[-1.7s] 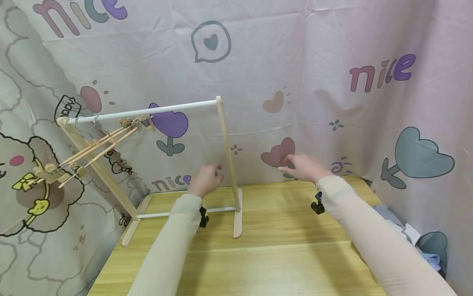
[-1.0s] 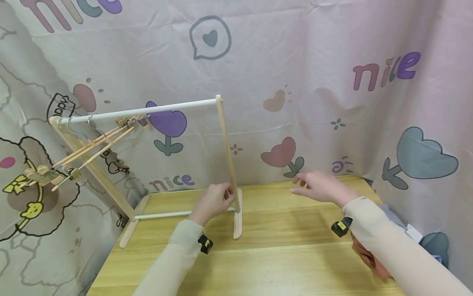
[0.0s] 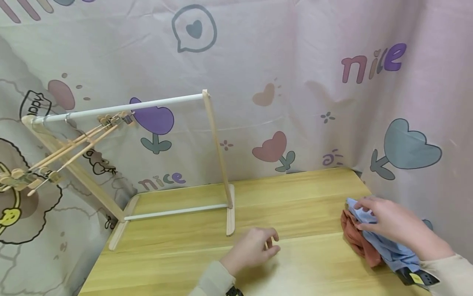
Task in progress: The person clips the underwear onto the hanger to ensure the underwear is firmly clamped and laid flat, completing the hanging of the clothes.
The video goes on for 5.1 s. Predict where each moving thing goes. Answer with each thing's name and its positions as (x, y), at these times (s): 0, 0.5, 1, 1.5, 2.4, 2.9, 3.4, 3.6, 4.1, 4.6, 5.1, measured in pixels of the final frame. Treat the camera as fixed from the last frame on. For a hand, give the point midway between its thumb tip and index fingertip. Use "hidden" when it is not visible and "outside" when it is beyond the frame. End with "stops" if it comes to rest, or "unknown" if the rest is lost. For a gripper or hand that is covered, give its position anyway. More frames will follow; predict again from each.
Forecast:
light blue underwear: (386, 245) (382, 243) (380, 243) (382, 241) (384, 230) (372, 222) (351, 224) (343, 223) (317, 229) (287, 248) (290, 245)
left hand: (275, 248) (292, 262) (297, 264) (290, 263) (293, 258) (296, 256) (288, 255) (281, 255) (257, 245) (238, 240) (246, 247)
right hand: (355, 220) (366, 230) (366, 230) (369, 222) (376, 198) (359, 187) (328, 185) (317, 185) (285, 190) (253, 219) (299, 253)

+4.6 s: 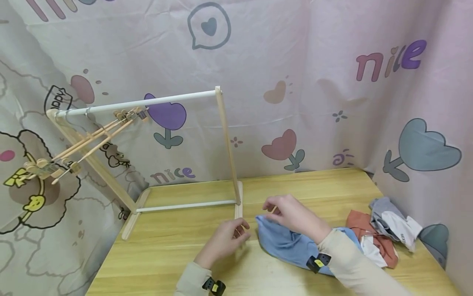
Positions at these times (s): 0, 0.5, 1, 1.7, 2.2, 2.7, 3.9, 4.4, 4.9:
light blue underwear: (296, 245) (298, 243) (305, 243) (292, 254) (293, 246) (291, 245) (288, 243) (284, 240) (282, 237)
left hand: (246, 235) (254, 243) (259, 242) (237, 249) (246, 226) (257, 246) (243, 233) (235, 226) (229, 222)
right hand: (262, 215) (307, 251) (326, 275) (313, 291) (314, 243) (318, 271) (319, 260) (322, 251) (329, 230)

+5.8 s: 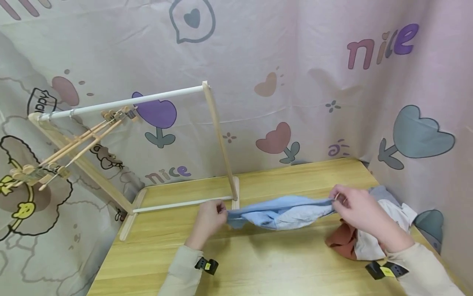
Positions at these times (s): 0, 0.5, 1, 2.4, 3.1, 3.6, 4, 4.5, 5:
light blue underwear: (281, 213) (280, 232) (280, 224) (273, 239) (270, 241) (289, 221) (288, 214) (287, 225) (280, 225)
left hand: (219, 217) (226, 225) (224, 216) (217, 217) (219, 220) (226, 236) (228, 235) (232, 225) (232, 237)
right hand: (329, 205) (324, 217) (325, 206) (303, 277) (296, 277) (319, 197) (328, 175) (302, 166) (295, 209)

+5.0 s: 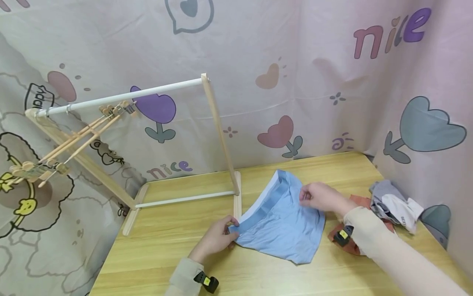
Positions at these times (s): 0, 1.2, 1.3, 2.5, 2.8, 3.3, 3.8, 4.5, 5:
left hand: (234, 232) (246, 232) (248, 229) (263, 214) (270, 198) (258, 196) (245, 205) (253, 198) (255, 178)
right hand: (297, 205) (312, 206) (310, 206) (305, 198) (306, 199) (306, 196) (306, 197) (308, 205) (307, 193)

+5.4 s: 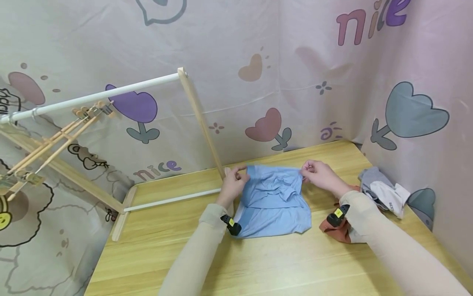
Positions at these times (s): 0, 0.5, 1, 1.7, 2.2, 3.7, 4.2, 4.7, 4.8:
light blue underwear: (273, 201) (273, 203) (272, 204) (273, 204) (273, 205) (267, 203) (267, 207) (280, 237) (280, 237)
left hand: (244, 173) (245, 192) (243, 184) (246, 206) (250, 211) (225, 233) (218, 237) (236, 238) (242, 215)
right hand: (298, 174) (297, 174) (292, 184) (291, 185) (285, 173) (278, 225) (289, 234) (316, 252) (307, 232)

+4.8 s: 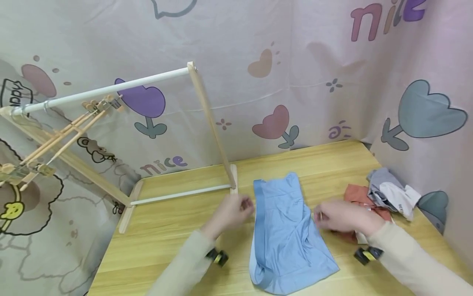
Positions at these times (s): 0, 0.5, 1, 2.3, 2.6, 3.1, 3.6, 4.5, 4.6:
light blue underwear: (286, 236) (286, 235) (285, 228) (288, 224) (285, 209) (285, 209) (283, 209) (284, 214) (284, 214)
left hand: (248, 213) (255, 186) (242, 184) (253, 173) (251, 167) (269, 216) (255, 226) (256, 241) (256, 241)
right hand: (314, 231) (291, 190) (298, 181) (296, 175) (299, 161) (307, 197) (316, 200) unknown

